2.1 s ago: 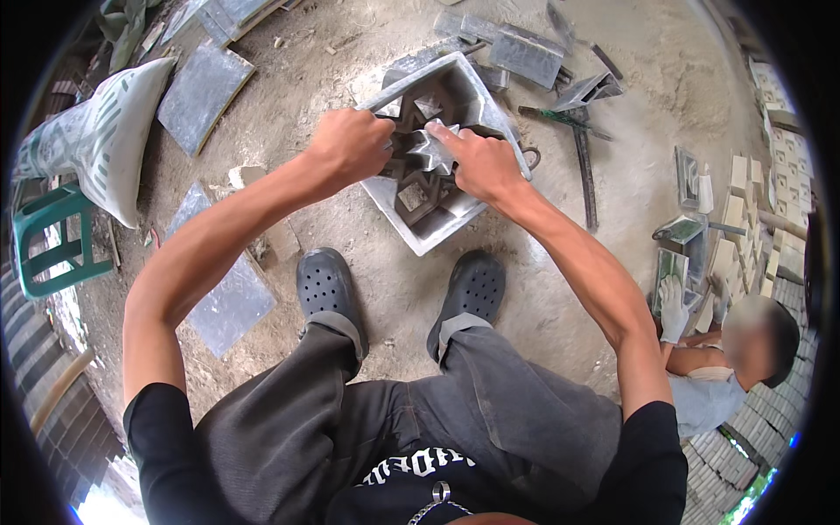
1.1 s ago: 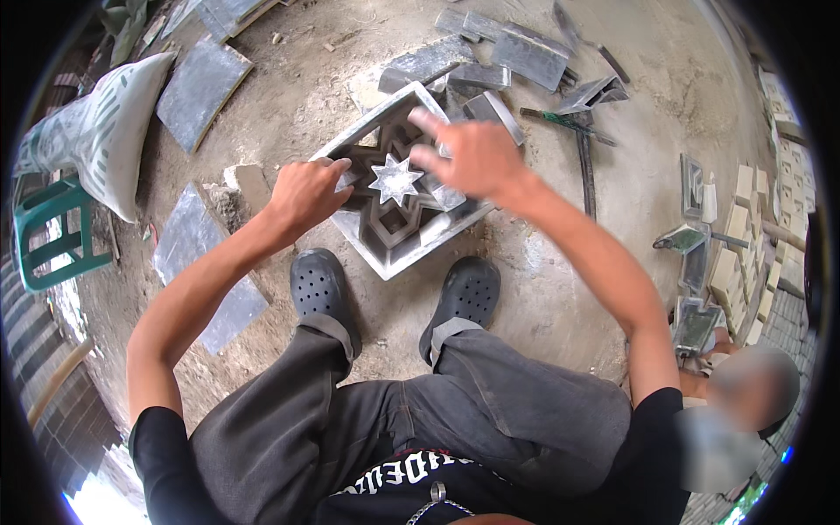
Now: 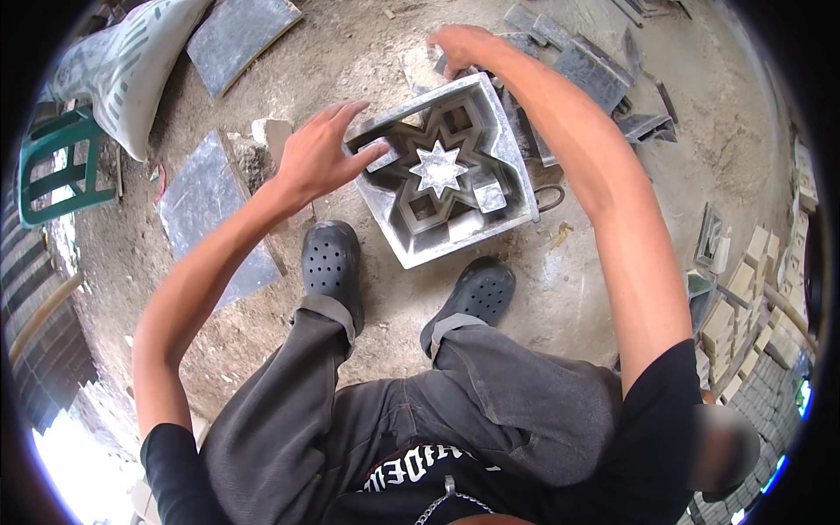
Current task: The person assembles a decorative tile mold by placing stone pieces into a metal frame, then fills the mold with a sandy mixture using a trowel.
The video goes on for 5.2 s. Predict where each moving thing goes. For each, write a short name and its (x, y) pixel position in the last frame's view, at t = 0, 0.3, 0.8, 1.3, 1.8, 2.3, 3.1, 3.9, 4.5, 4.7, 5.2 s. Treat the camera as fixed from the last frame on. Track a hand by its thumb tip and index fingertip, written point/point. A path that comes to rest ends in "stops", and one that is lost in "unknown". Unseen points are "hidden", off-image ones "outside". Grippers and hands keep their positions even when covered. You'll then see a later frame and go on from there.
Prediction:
square metal mold with star pattern: (442, 173) (442, 172) (441, 172) (439, 171) (441, 171) (441, 171) (446, 171) (445, 170) (441, 170) (445, 166) (476, 129)
triangular gray mold insert: hidden hidden hidden hidden hidden (487, 55) (589, 215) (561, 244) stops
left hand: (384, 146)/(366, 104) (406, 130)/(394, 102) (412, 116)/(410, 108) (407, 117)/(404, 111) (401, 119)/(397, 91) (395, 162)/(385, 138) (382, 160)/(370, 128) (386, 155)/(372, 130) (384, 152)/(364, 135) (384, 146)/(363, 127) (410, 96)/(386, 81)
right hand: (451, 75)/(433, 44) (453, 78)/(438, 47) (445, 75)/(441, 51) (466, 47)/(489, 19) (464, 70)/(478, 46) (482, 11)/(496, 3) (571, 165)/(584, 178) (473, 188)/(475, 163) (493, 179)/(486, 166) (492, 191)/(490, 168) (522, 160)/(522, 127)

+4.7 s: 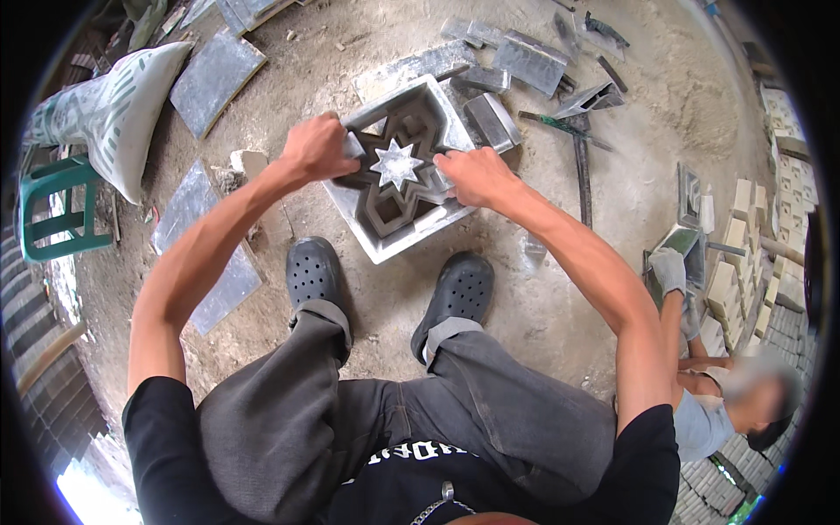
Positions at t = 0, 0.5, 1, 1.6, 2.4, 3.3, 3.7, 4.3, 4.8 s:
square metal mold with star pattern: (400, 168) (421, 129) (425, 92) (427, 99) (435, 84) (437, 96) (426, 120) stops
left hand: (347, 163)/(327, 149) (363, 115)/(340, 105) (386, 64)/(370, 51) (385, 79)/(371, 70) (408, 44)/(388, 40) (405, 39)/(413, 59) (374, 74)/(391, 98) (385, 73)/(376, 96) (393, 63)/(395, 86)
right hand: (454, 190)/(448, 168) (475, 154)/(470, 124) (487, 123)/(483, 89) (483, 128)/(486, 104) (489, 107)/(494, 86) (468, 157)/(460, 157) (491, 161)/(469, 164) (461, 159)/(470, 150) (453, 166)/(461, 152)

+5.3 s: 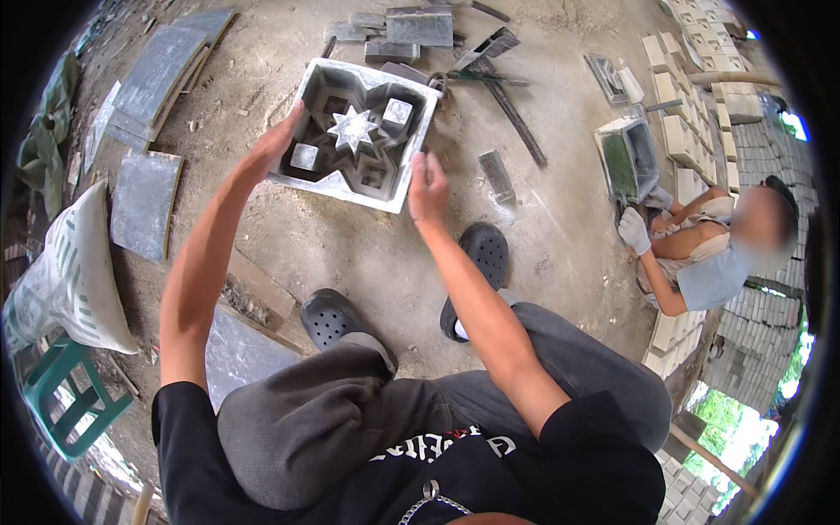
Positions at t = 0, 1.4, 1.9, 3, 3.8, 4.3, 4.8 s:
triangular gray mold insert: (496, 176) (474, 104) (317, 99) (303, 122) (300, 117) stops
left hand: (299, 104)/(295, 115) (286, 102)/(285, 127) (277, 107)/(281, 122) (277, 108)/(279, 127) (288, 115)/(287, 113) (300, 130)/(292, 121) (294, 130)/(287, 131)
right hand: (418, 157)/(424, 153) (471, 113)/(472, 90) (317, 106)/(311, 91) (313, 125)/(304, 125) (313, 125)/(296, 113) (312, 122)/(298, 106) (307, 121)/(306, 101)

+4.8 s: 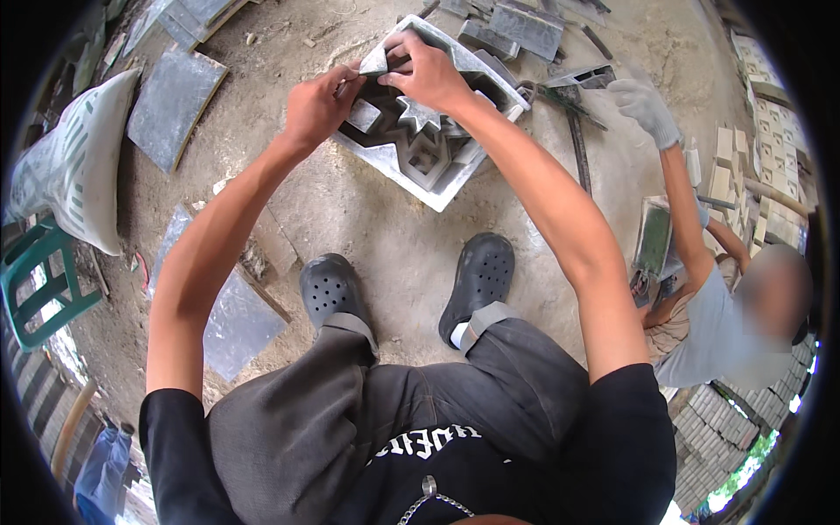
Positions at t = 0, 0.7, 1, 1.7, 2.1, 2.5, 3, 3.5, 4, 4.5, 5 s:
left hand: (362, 80)/(353, 78) (371, 81)/(363, 68) (368, 82)/(358, 71) (363, 83)/(355, 76) (358, 89)/(356, 84) (356, 77)/(346, 63) (362, 87)/(357, 65) (361, 89)/(356, 67) (360, 95)/(355, 70) (369, 79)/(362, 62) (400, 27)/(363, 53)
right hand: (379, 76)/(386, 54) (387, 72)/(394, 46) (386, 77)/(373, 53) (380, 80)/(368, 54) (385, 74)/(375, 44) (387, 72)/(379, 47) (383, 78)/(371, 47) (381, 81)/(367, 50) (380, 86)/(367, 58) (395, 80)/(388, 33) (519, 121)/(509, 90)

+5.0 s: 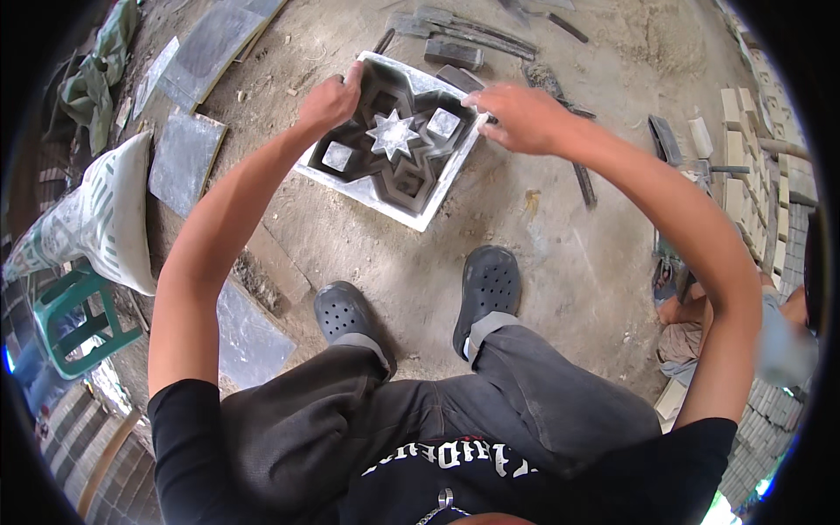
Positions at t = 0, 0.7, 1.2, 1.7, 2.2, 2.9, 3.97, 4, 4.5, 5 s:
rectangular gray block insert: (461, 80) (461, 80) (461, 80) (461, 80) (457, 82) (497, 49) (538, 76) (538, 77) (535, 112) (522, 145)
left hand: (360, 65)/(338, 94) (350, 75)/(335, 100) (373, 71)/(349, 73) (375, 69)/(354, 71) (354, 77)/(340, 68) (371, 99)/(362, 71) (353, 113)/(343, 86) (354, 112)/(344, 84) (328, 77)/(316, 69) (389, 138)/(375, 95)
right hand: (483, 129)/(468, 101) (435, 158)/(430, 88) (448, 136)/(460, 113) (442, 135)/(464, 122) (455, 88)/(448, 68) (504, 33)/(502, 21) (536, 61)/(526, 47) (535, 66)/(528, 47) (529, 130)/(546, 91) (524, 147)/(527, 109)

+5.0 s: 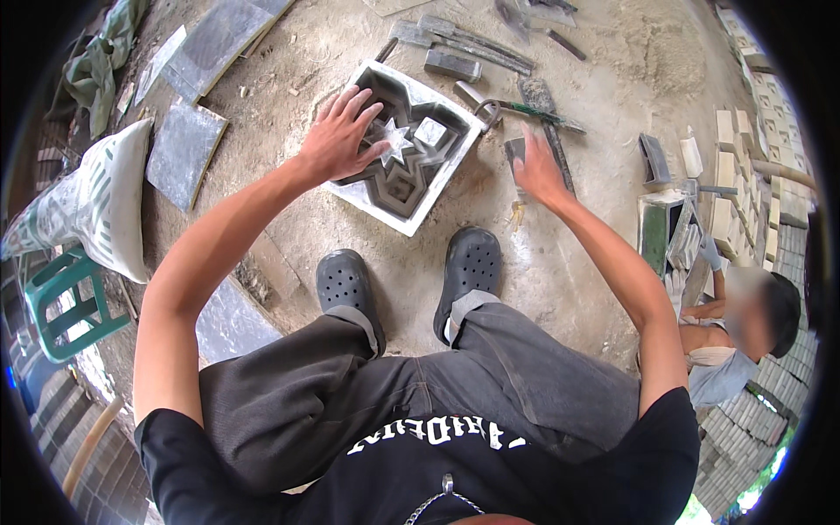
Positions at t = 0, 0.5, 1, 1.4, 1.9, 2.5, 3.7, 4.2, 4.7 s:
left hand: (389, 143)/(379, 99) (399, 150)/(393, 112) (407, 166)/(394, 116) (398, 169)/(391, 117) (391, 171)/(373, 113) (394, 174)/(378, 121) (374, 98)/(348, 102) (380, 83)/(364, 80) (359, 117)/(350, 84)
right hand: (519, 160)/(525, 123) (440, 150)/(438, 123) (444, 150)/(443, 117) (447, 154)/(445, 120) (462, 138)/(458, 117) (466, 133)/(465, 115) (488, 102)/(467, 130) (477, 114)/(475, 117) (491, 109)/(477, 123)

